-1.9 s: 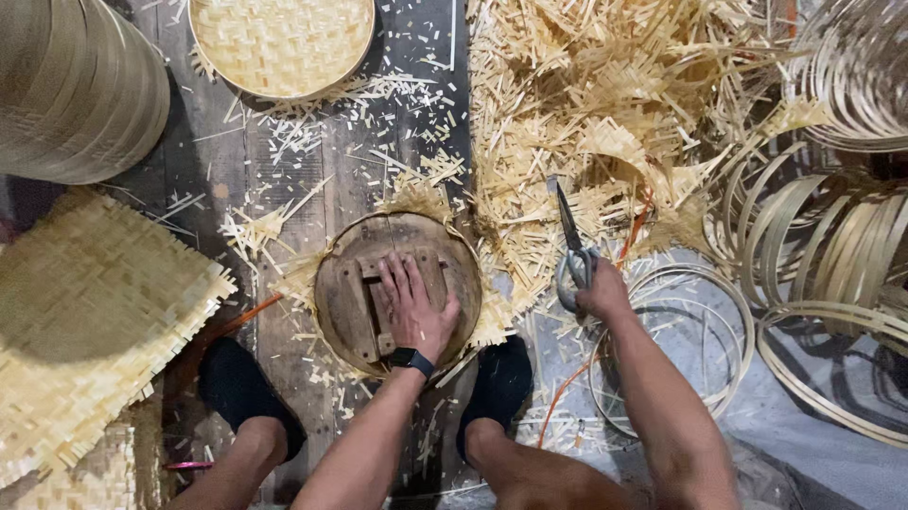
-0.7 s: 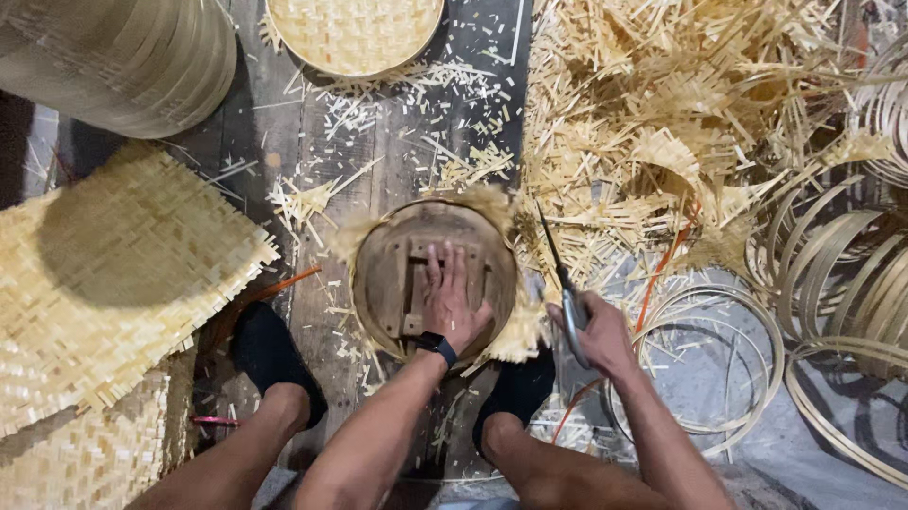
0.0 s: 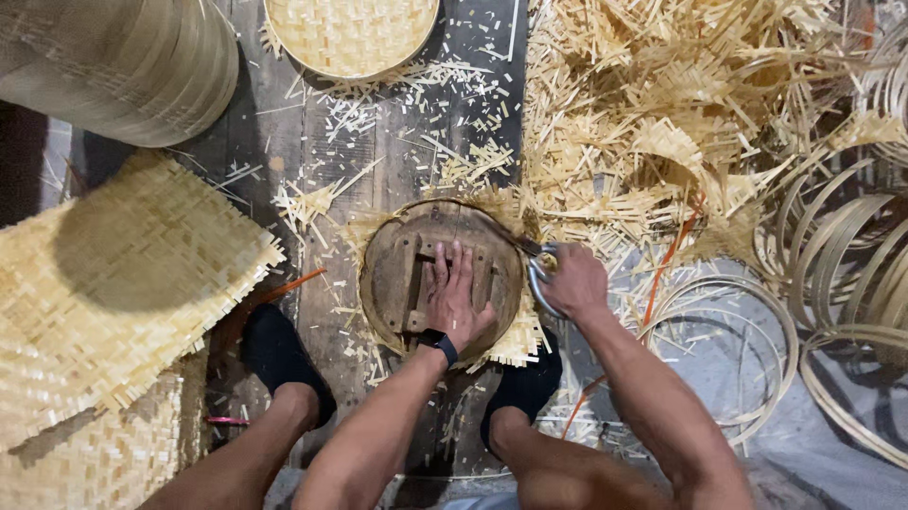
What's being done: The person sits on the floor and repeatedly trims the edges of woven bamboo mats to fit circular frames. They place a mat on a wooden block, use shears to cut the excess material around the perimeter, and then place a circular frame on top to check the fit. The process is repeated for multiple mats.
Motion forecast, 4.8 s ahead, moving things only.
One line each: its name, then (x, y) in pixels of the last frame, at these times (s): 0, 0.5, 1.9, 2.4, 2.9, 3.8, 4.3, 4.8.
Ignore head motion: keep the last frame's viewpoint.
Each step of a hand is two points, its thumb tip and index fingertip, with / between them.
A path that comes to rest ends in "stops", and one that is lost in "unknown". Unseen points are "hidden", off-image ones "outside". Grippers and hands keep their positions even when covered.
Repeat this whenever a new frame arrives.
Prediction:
grey-handled metal shears: (528, 252) (541, 251) (547, 251) (560, 257) (580, 251) (544, 261) (565, 266) (531, 252)
left hand: (487, 307)/(465, 246) (470, 328)/(483, 265) (475, 350)/(463, 285) (457, 363)/(469, 296) (465, 315)/(434, 259) (471, 345)/(479, 274) (476, 333)/(453, 267) (496, 320)/(450, 265)
right hand: (533, 268)/(559, 252) (545, 267)/(562, 262) (571, 259)/(576, 257) (563, 273)/(580, 261) (578, 263)/(593, 246) (551, 262)/(562, 256) (574, 267)/(583, 264) (548, 262)/(560, 252)

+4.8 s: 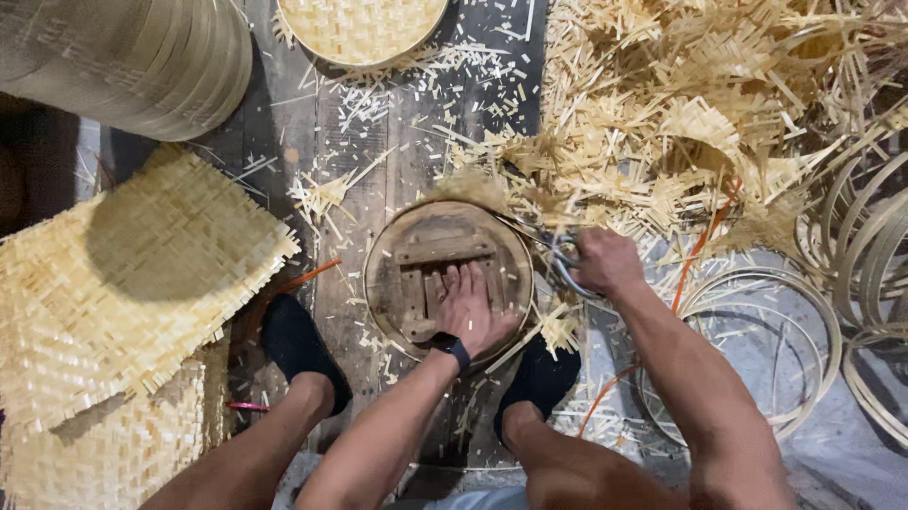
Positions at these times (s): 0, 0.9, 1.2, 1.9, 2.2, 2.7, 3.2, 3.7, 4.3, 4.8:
grey-handled metal shears: (553, 246) (563, 243) (532, 230) (580, 231) (673, 305) (683, 168) (625, 239) (600, 234) stops
round wooden block with handle: (448, 280) (460, 286) (460, 285) (457, 295) (460, 297) (455, 303) (458, 303) (457, 310) (454, 305) (459, 299)
round woven bamboo tray: (448, 283) (460, 288) (460, 286) (457, 297) (460, 299) (455, 303) (458, 303) (457, 310) (454, 305) (459, 299)
bunch of bamboo trimmings: hidden (563, 185) (563, 185) (563, 185) (563, 185) (624, 112) hidden hidden hidden hidden
left hand: (516, 314)/(470, 260) (484, 358)/(489, 289) (477, 357)/(488, 290) (435, 372)/(480, 318) (469, 360)/(492, 317) (551, 254)/(549, 259) (487, 212)/(478, 220) (482, 224)/(476, 221) (400, 248)/(392, 245) (386, 314)/(387, 326)
right hand: (571, 257)/(584, 246) (578, 264)/(599, 241) (565, 246)/(574, 219) (582, 242)/(594, 233) (668, 321)/(671, 319) (676, 161)/(710, 167) (619, 276)/(636, 253) (529, 295)/(537, 302) (530, 310)/(532, 310) (532, 310)/(538, 309)

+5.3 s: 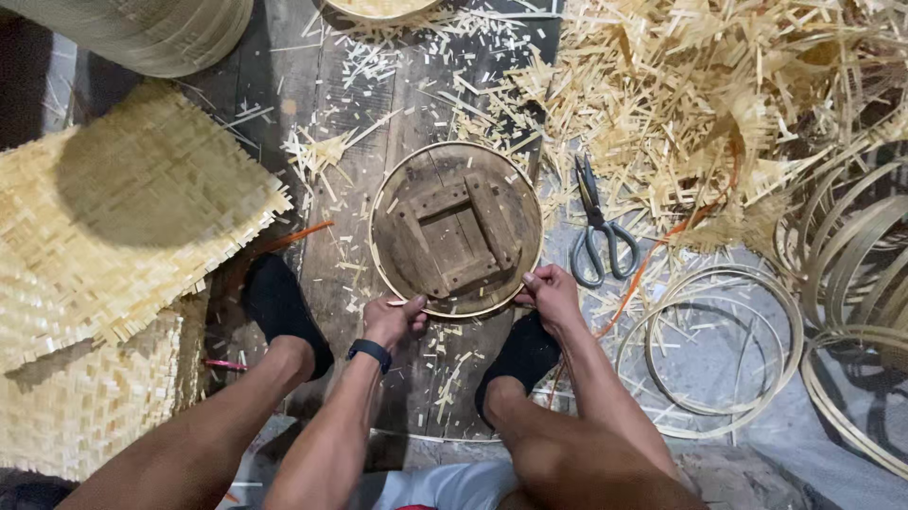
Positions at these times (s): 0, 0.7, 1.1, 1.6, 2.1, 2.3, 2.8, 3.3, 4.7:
round wooden block with handle: (455, 229) (511, 199) (559, 284) (469, 282) (461, 211) stops
round woven bamboo tray: (455, 229) (492, 178) (422, 163) (455, 198) (480, 170) (479, 48) outside outside outside
square woven bamboo mat: (149, 213) (149, 213) (149, 213) (149, 213) (149, 213) (149, 213) (149, 213) (149, 213) (456, 211)
left hand: (423, 298)/(418, 304) (465, 246)/(440, 213) (340, 145)/(340, 133) (370, 126)/(366, 131) (464, 270)/(497, 250) (434, 158)/(449, 147) (393, 13)/(400, 1) (354, 131)/(336, 71) (374, 221)/(355, 226)
right hand: (527, 274)/(533, 275) (518, 197)/(505, 171) (626, 274)/(596, 247) (559, 264)/(524, 263) (545, 295)/(538, 289) (541, 296)/(538, 290) (534, 319)/(530, 314) (535, 308)/(530, 302) (506, 249)/(536, 232)

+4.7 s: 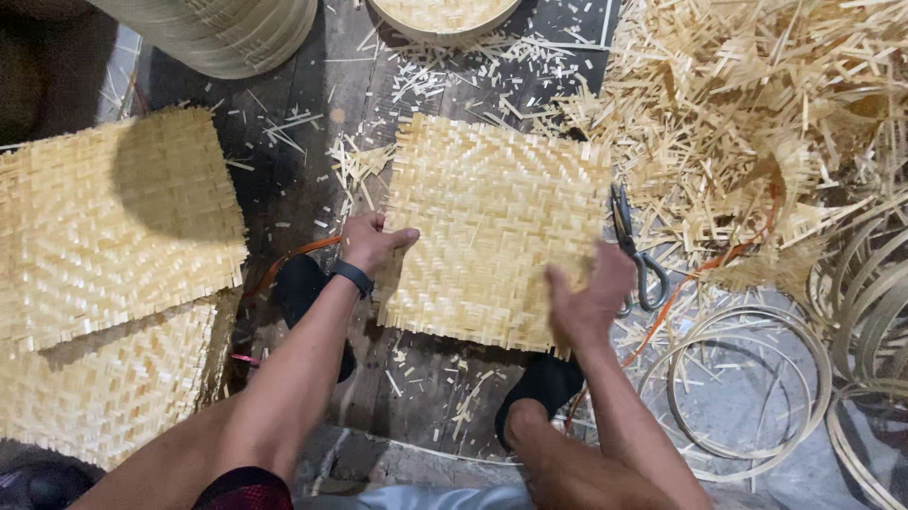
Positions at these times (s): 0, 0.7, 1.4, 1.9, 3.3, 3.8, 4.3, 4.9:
square woven bamboo mat: (492, 234) (540, 236) (479, 234) (486, 221) (513, 234) stops
thin bamboo hoop: (733, 394) (733, 394) (742, 401) (756, 408) (571, 202) (546, 261) (508, 212) (500, 238)
left hand: (413, 236)/(393, 239) (456, 286)/(453, 278) (417, 226)/(388, 234) (432, 218)/(389, 185) (443, 190)/(451, 239) (445, 201)/(435, 248) (425, 202)/(423, 193) (415, 220)/(411, 219)
right hand: (544, 274)/(574, 260) (494, 296)/(504, 253) (671, 385)/(704, 390) (711, 433)/(708, 430) (816, 239)/(762, 263) (779, 225)/(770, 279) (641, 239)/(650, 225) (593, 247)/(602, 238)

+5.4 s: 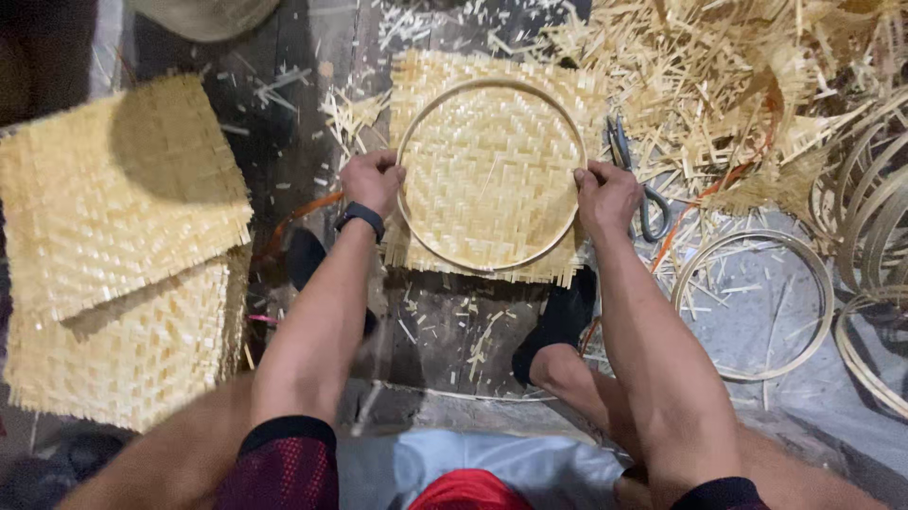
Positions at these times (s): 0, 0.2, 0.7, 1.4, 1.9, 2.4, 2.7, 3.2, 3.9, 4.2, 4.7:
square woven bamboo mat: (491, 167) (491, 167) (491, 167) (497, 171) (496, 176) (493, 177) (491, 184) (494, 192) (507, 186) (506, 193) (520, 178)
thin bamboo hoop: (491, 176) (493, 179) (494, 179) (501, 187) (496, 185) (492, 182) (491, 188) (493, 196) (505, 188) (504, 194) (517, 181)
left hand: (398, 169)/(395, 158) (400, 181)/(394, 171) (404, 183)/(399, 175) (499, 116)/(492, 90) (491, 94)/(493, 96) (496, 84)/(474, 104) (494, 83)/(469, 102) (493, 92)/(467, 108) (457, 97)/(441, 126) (455, 101)/(440, 133) (457, 92)/(446, 129)
right hand: (579, 172)/(589, 165) (583, 172)/(593, 165) (583, 177)/(593, 173) (449, 278)/(460, 217) (516, 121)/(520, 91) (564, 81)/(562, 105) (568, 107)/(567, 137) (569, 127)/(558, 154) (470, 71)/(507, 106) (475, 75)/(506, 100) (466, 254)/(478, 214)

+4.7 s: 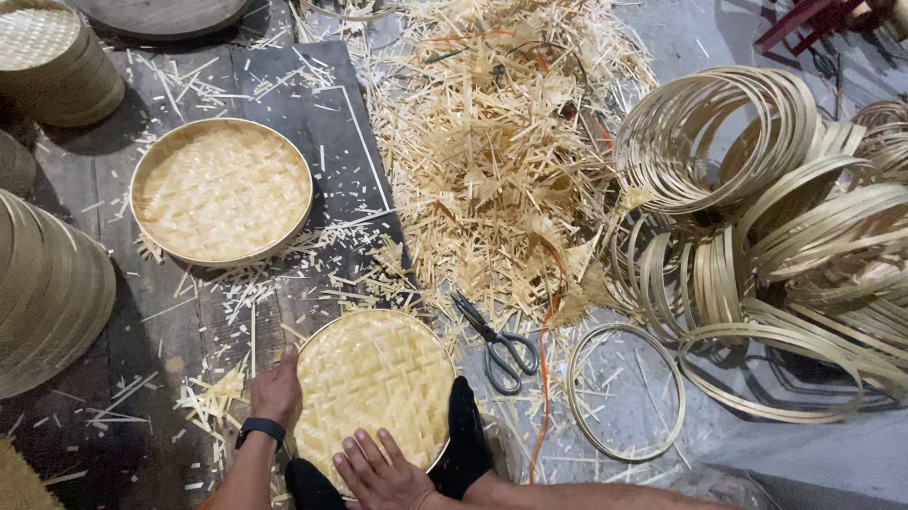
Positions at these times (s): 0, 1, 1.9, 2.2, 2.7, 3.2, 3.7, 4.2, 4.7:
grey-handled metal shears: (492, 339) (492, 339) (492, 339) (492, 339) (492, 339) (485, 362) (452, 370) (452, 357) (454, 357)
round wooden block with handle: hidden (362, 413) (378, 400) (378, 398) (381, 390) (370, 403) (361, 399) (361, 404) (364, 408)
square woven bamboo mat: (372, 397) (359, 405) (379, 408) (382, 403) (382, 395) (372, 405) (363, 404) (362, 408) (363, 416)
left hand: (289, 348)/(291, 379) (254, 416)/(262, 430) (286, 392)/(278, 404) (368, 412)/(305, 402) (359, 399)/(310, 379) (421, 409)/(384, 357) (415, 408)/(389, 358) (408, 431)/(400, 372) (394, 458)/(412, 399)
right hand: (345, 502)/(340, 456) (444, 394)/(452, 361) (450, 352)/(440, 358) (389, 380)/(385, 332) (408, 368)/(406, 331) (489, 391)/(498, 381) (457, 383)/(468, 367) (457, 366)/(470, 358) (467, 365)/(478, 353)

